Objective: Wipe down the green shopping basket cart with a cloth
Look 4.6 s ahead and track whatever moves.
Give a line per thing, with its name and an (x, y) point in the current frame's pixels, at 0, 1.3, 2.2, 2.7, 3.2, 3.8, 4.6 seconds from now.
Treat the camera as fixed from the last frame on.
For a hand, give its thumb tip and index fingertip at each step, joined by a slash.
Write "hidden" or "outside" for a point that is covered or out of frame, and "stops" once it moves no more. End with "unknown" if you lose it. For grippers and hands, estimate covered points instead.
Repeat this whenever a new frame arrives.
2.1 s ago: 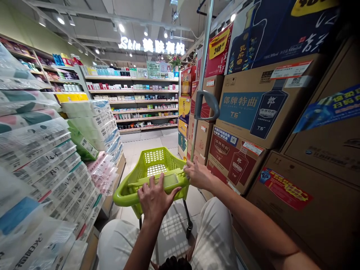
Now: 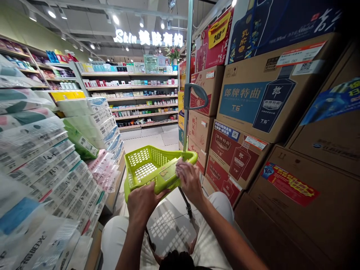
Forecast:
small pink cloth: (181, 164) (162, 171) (189, 159) (194, 155) (188, 158) (180, 162) (181, 167)
left hand: (166, 188)/(154, 191) (168, 188)/(155, 181) (169, 189)/(163, 185) (172, 186)/(167, 184) (165, 189)/(164, 184) (168, 189)/(166, 185) (171, 184)/(168, 177)
right hand: (186, 167)/(183, 162) (164, 169)/(163, 171) (186, 160)/(185, 156) (192, 158)/(189, 155) unknown

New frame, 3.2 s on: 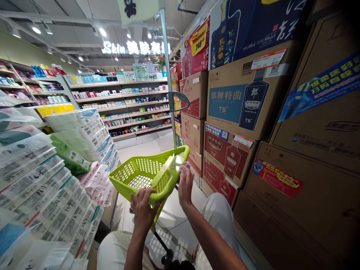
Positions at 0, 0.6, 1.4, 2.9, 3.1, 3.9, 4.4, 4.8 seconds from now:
green shopping basket cart: (148, 175) (146, 179) (145, 181) (146, 180) (145, 180) (146, 181) stops
small pink cloth: (181, 162) (173, 167) (175, 172) (194, 174) (194, 168) (194, 160) (194, 166) (192, 170)
left hand: (161, 196)/(159, 190) (164, 195)/(162, 192) (167, 190)/(164, 183) (171, 189)/(166, 183) (172, 189)/(167, 182) (175, 191)/(171, 184) (175, 189)/(171, 182) (176, 188)/(173, 180)

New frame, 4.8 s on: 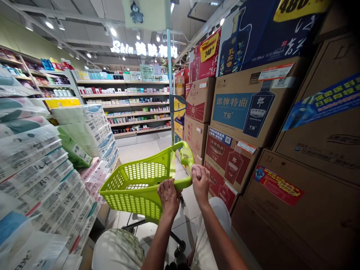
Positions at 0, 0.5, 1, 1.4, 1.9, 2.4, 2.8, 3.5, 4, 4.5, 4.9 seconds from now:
green shopping basket cart: (147, 181) (148, 183) (150, 187) (152, 186) (153, 186) (152, 185) (152, 185) (155, 179) (156, 181) stops
small pink cloth: (196, 172) (190, 173) (184, 174) (186, 174) (208, 168) (198, 178) (190, 189) (190, 181) (200, 168) (190, 164) (186, 167)
left hand: (178, 188)/(175, 180) (167, 189)/(162, 185) (170, 189)/(170, 186) (171, 188)/(171, 186) (172, 187)/(172, 185) (173, 186)/(173, 185) (166, 190)/(164, 184) (162, 187)/(162, 188) (166, 187)/(166, 186) (167, 191)/(169, 184) (166, 193)/(169, 183)
right hand: (194, 173)/(194, 168) (189, 175)/(186, 168) (189, 174)/(183, 171) (190, 178)/(183, 173) (201, 177)/(198, 167) (198, 180)/(199, 174) (191, 193)/(189, 185) (188, 192)/(184, 184) (196, 173)/(195, 164) (194, 166)/(188, 162) (189, 170)/(182, 168)

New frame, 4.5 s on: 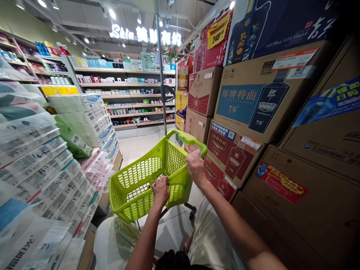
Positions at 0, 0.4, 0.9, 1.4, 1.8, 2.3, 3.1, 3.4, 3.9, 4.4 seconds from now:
small pink cloth: (191, 159) (186, 162) (183, 167) (188, 162) (180, 168) (167, 181) (166, 182) (159, 189) (143, 203) (178, 174)
left hand: (166, 184)/(169, 178) (165, 186)/(169, 177) (162, 190)/(165, 181) (158, 193)/(162, 186) (154, 197)/(159, 188) (148, 200)/(155, 192) (138, 213)/(140, 202) (132, 210)/(135, 200) (99, 218)/(118, 198) (133, 198)/(146, 199)
right hand: (194, 160)/(188, 157) (189, 165)/(182, 162) (187, 170)/(180, 166) (184, 173)/(176, 169) (180, 175)/(173, 173) (170, 181)/(163, 180) (166, 186)/(159, 182) (157, 195)/(150, 191) (145, 208)/(135, 206) (177, 181)/(173, 175)

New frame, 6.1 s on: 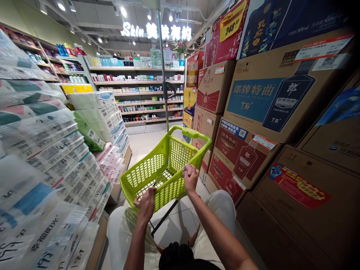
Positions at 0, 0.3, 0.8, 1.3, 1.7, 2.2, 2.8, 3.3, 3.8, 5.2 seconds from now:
small pink cloth: (188, 171) (195, 166) (182, 178) (181, 180) (178, 184) (156, 203) (157, 203) (173, 186) (186, 178) (207, 158)
left hand: (152, 187)/(159, 189) (143, 191)/(149, 191) (133, 197)/(144, 194) (135, 198)/(146, 193) (133, 200)/(144, 192) (126, 202)/(136, 189) (114, 207)/(130, 191) (142, 197)/(153, 198) (156, 191)/(160, 189) (160, 191)/(160, 187)
right hand: (190, 170)/(191, 164) (192, 168)/(194, 163) (184, 175)/(185, 170) (180, 180)/(181, 175) (174, 187)/(175, 182) (157, 203)/(157, 195) (154, 209)/(150, 201) (172, 191)/(171, 185) (186, 179)/(188, 173) (205, 161)/(208, 155)

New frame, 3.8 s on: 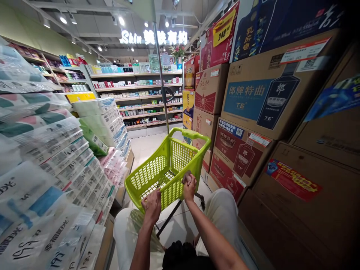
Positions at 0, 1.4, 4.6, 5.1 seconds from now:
small pink cloth: (187, 178) (206, 157) (201, 163) (196, 174)
right hand: (187, 178)/(189, 173) (205, 160)/(207, 155) (199, 166)/(202, 161) (191, 170)/(193, 166)

